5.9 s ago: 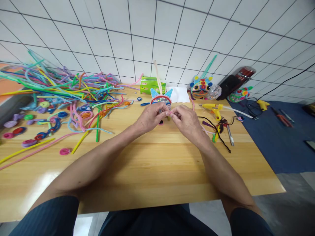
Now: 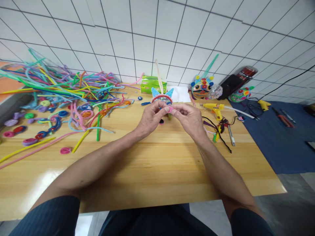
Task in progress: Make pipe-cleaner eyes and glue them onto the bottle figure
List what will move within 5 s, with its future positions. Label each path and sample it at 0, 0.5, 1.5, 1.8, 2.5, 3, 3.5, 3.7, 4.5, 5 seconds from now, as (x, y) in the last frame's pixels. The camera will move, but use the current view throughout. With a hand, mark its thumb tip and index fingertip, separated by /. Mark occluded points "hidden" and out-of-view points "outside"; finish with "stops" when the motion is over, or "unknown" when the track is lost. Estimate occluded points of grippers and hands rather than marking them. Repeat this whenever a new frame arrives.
right hand: (170, 110)/(168, 109) (171, 112)/(170, 113) (171, 110)/(168, 108) (171, 110)/(168, 102) (171, 109)/(167, 106) (170, 110)/(169, 105) (170, 111)/(168, 107) (171, 111)/(168, 107) (170, 112)/(170, 110) (169, 111)/(171, 111)

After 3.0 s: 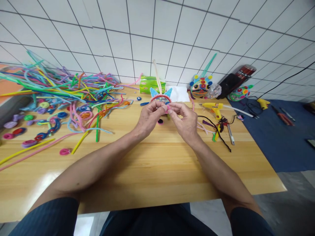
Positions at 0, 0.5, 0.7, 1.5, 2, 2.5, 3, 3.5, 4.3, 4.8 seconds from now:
pink pipe cleaner: (168, 109) (168, 109) (168, 110) (169, 113) (169, 110) (171, 117) (157, 125) (162, 129) (165, 132) (165, 132)
left hand: (168, 108)/(165, 111) (168, 108)/(165, 111) (170, 109)/(166, 111) (172, 110)/(166, 113) (171, 109)/(166, 111) (171, 116)/(167, 119) (159, 122)/(154, 125) (163, 127)/(159, 130) (166, 129)/(162, 132) (165, 130)/(161, 134)
right hand: (168, 110)/(167, 105) (169, 110)/(166, 107) (169, 111)/(166, 107) (168, 112)/(168, 109) (168, 111)/(170, 111) (172, 118)/(173, 116) (167, 127)/(166, 127) (163, 132)/(165, 124) (162, 135)/(159, 126) (162, 136)/(159, 127)

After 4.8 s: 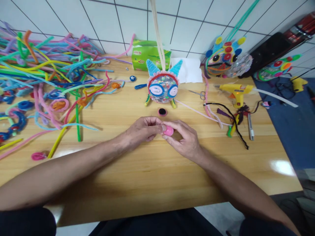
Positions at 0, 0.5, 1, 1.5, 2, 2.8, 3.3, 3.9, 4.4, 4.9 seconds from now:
right hand: (164, 134)/(160, 124) (165, 133)/(163, 128) (163, 133)/(164, 128) (165, 132)/(165, 127) (166, 132)/(164, 126) (166, 130)/(166, 128) (164, 132)/(165, 127) (165, 134)/(165, 127) (165, 133)/(168, 134) (166, 135)/(169, 139)

